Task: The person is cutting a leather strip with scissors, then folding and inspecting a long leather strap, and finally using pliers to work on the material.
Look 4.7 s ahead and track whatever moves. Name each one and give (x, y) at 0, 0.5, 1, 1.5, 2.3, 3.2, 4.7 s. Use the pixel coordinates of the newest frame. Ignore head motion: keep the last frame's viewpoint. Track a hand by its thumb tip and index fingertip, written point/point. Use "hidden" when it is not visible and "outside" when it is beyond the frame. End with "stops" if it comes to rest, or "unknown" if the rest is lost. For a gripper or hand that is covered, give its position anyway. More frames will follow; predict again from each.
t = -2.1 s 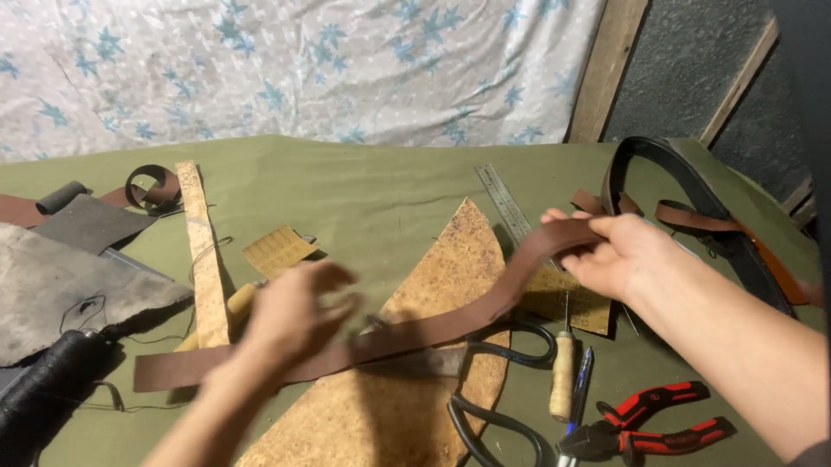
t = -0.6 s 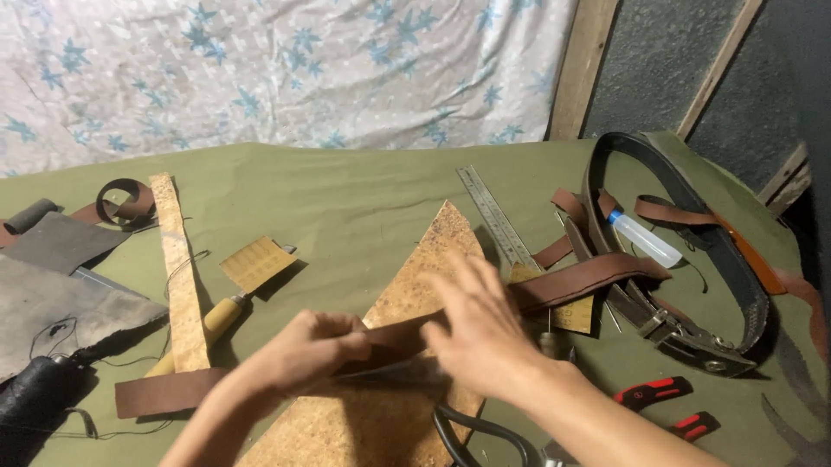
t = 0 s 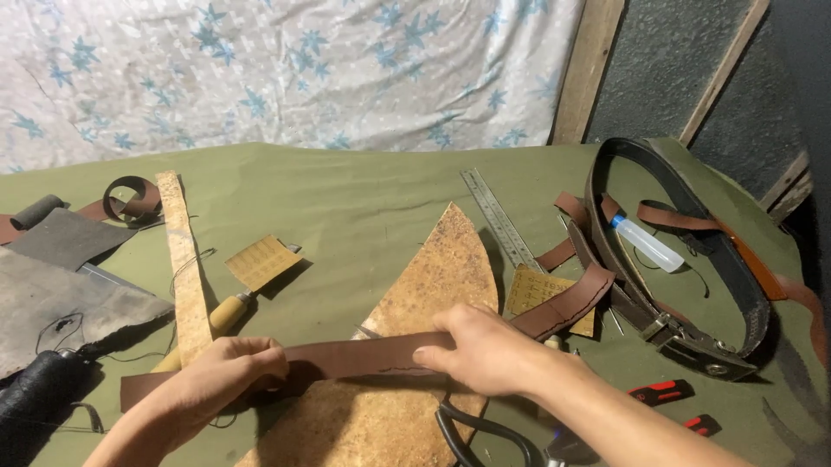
long brown leather strap: (377, 354) (385, 356) (376, 296) (401, 240) (380, 188) (377, 264) hidden
left hand: (286, 359)/(272, 379) (296, 352)/(308, 358) (333, 305)/(347, 318) (339, 213)/(335, 218) (223, 177)/(222, 178) (397, 292)/(396, 282) unknown
right hand: (416, 355)/(433, 360) (456, 359)/(471, 365) (388, 358)/(387, 313) (411, 181)/(385, 193) (542, 191)/(511, 201) (381, 282)/(369, 300) (433, 381)/(445, 318)

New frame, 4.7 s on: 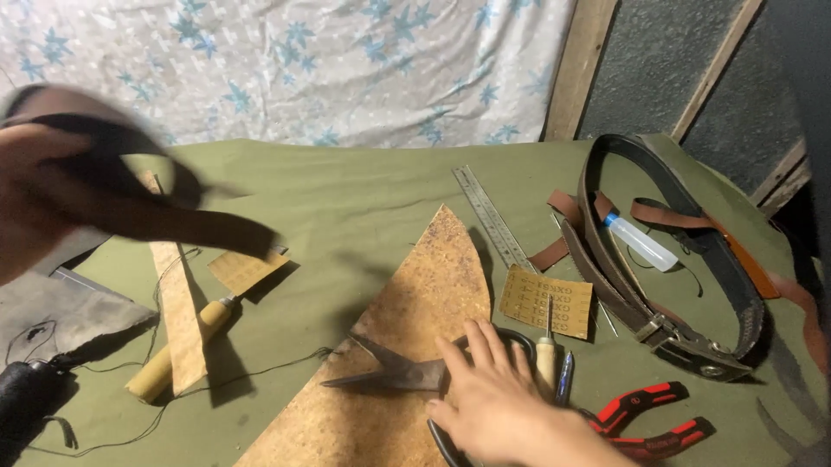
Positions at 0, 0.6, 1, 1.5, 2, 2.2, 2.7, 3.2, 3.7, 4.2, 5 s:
long brown leather strap: hidden (408, 284) (405, 367) (403, 356) (402, 363) (411, 376) (393, 394) (385, 396) (380, 399) (373, 404) (378, 406)
long tan cork strip: (175, 292) (175, 292) (175, 292) (175, 292) (175, 292) (175, 292) (175, 292) (175, 292) (175, 292) (175, 292) (159, 271)
right hand: (426, 392)/(439, 325) (478, 206)/(454, 223) (548, 234)/(561, 251) (524, 239)/(530, 235) (552, 234)/(561, 231) (559, 237)/(572, 235) (419, 367)/(402, 362) (414, 408)/(396, 364) (399, 428)/(387, 369) (404, 402)/(387, 369) (403, 413)/(389, 378)

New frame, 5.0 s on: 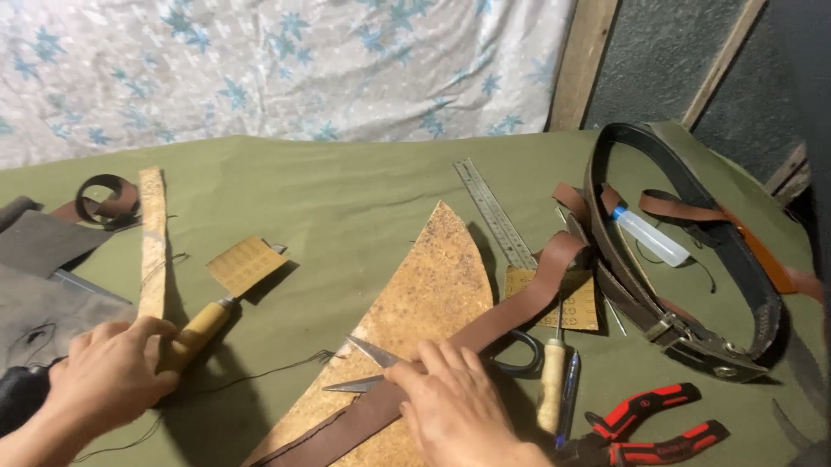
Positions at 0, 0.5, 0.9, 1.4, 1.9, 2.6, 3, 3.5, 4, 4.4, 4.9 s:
long brown leather strap: (379, 403) (430, 359) (424, 361) (421, 349) (422, 330) (422, 329) (417, 336) (431, 337) (378, 363) (464, 336) (400, 374)
large black-handled scissors: (383, 366) (383, 366) (383, 366) (383, 366) (383, 366) (429, 374) (455, 363) (586, 357) (577, 352) stops
wooden-handled awl: (553, 371) (553, 371) (553, 371) (544, 396) (546, 385) (487, 343) (507, 316) (596, 259) (491, 266) (543, 232) (490, 267)
long tan cork strip: (153, 270) (152, 288) stops
left hand: (167, 380)/(174, 332) (402, 405)/(398, 381) (384, 400)/(385, 374) (377, 360)/(379, 363) (371, 343)/(371, 351) (371, 349)/(379, 353) (364, 349)/(367, 349) (389, 333)/(389, 328) (481, 377)/(447, 327) (463, 378)/(454, 368) (345, 409)/(315, 405)
right hand: (404, 410)/(390, 374) (538, 275)/(509, 266) (521, 356)/(554, 370) (535, 344)/(557, 331) (540, 340)/(541, 338) (496, 434)/(474, 348) (543, 393)/(501, 343) (618, 326)/(569, 288) (492, 327)/(487, 286) (566, 289)/(551, 265) (504, 334)/(477, 289)

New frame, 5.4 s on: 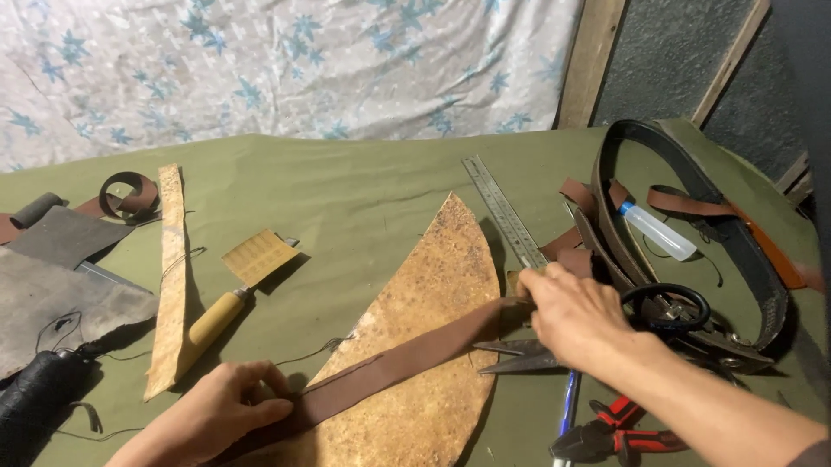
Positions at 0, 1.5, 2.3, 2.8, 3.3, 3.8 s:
long brown leather strap: (396, 365) (415, 383) (418, 367) (401, 374) (411, 369) (413, 364)
wooden-handled awl: (522, 285) hidden hidden hidden (440, 317) (452, 318)
left hand: (288, 408)/(289, 406) (377, 397)/(359, 390) (378, 391)/(364, 378) (374, 389)/(359, 376) (362, 390)/(400, 360) (393, 386)/(383, 361)
right hand: (553, 318)/(524, 312) (458, 351)/(444, 279) (477, 348)/(456, 268) (446, 361)/(411, 316) (431, 363)/(434, 302) (434, 325)/(444, 268)

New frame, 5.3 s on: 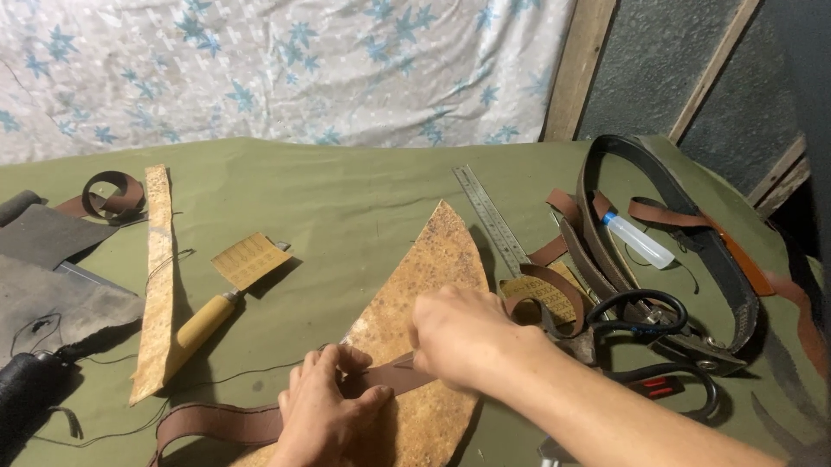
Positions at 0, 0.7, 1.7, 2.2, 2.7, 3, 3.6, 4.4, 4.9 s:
long brown leather strap: (395, 375) (392, 376) (309, 407) (310, 408) (395, 382) stops
wooden-handled awl: (414, 335) hidden hidden hidden (365, 306) (356, 311) (362, 305) (366, 300) (367, 331)
red and black pliers: (653, 389) (653, 389) (653, 389) (653, 389) (653, 389) (598, 435) (509, 325) (380, 241) (338, 225)
left hand: (384, 391)/(367, 371) (381, 394)/(371, 370) (405, 365)/(402, 344) (399, 351)/(389, 357) (389, 315)/(381, 340) (382, 315)/(379, 335) (386, 312)/(388, 323) (384, 316)/(385, 325) (392, 321)/(386, 334)
right hand: (414, 372)/(419, 361) (430, 354)/(426, 353) (387, 341)/(361, 305) (315, 246)/(311, 224) (555, 350)/(556, 375) outside/(580, 412) (510, 358)/(512, 357) (380, 267)/(366, 266) (340, 239)/(343, 247)

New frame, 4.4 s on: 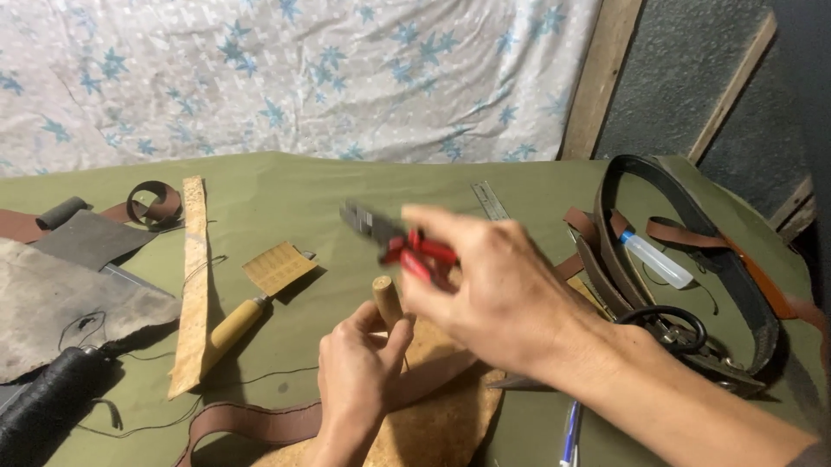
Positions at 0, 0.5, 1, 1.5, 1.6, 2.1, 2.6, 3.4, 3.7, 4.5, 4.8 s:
wooden-handled awl: (388, 306) (389, 335) (383, 321) (386, 337) (385, 333) (385, 332) (385, 331) (387, 319) (372, 316) (444, 410) (438, 392)
red and black pliers: (409, 249) (374, 233) (391, 286) (384, 271) (391, 282) (360, 196) (402, 303) (424, 262) (497, 440) (461, 456) (461, 456)
left hand: (405, 322)/(406, 330) (413, 326)/(406, 339) (413, 328)/(401, 342) (411, 330)/(404, 342) (410, 332)/(404, 332) (406, 343)/(402, 351) (417, 335)/(403, 361) (411, 331)/(414, 340) (404, 321)/(401, 346) (402, 388)/(416, 357) (396, 389)/(402, 377)
right hand: (407, 273)/(394, 272) (374, 246)/(377, 253) (402, 310)/(413, 323) (385, 288)/(390, 285) (395, 307)/(406, 323) (343, 225)/(345, 216) (408, 327)/(422, 336) (398, 298)/(399, 260) outside/(481, 427) (447, 443)/(452, 400) (437, 402)/(451, 396)

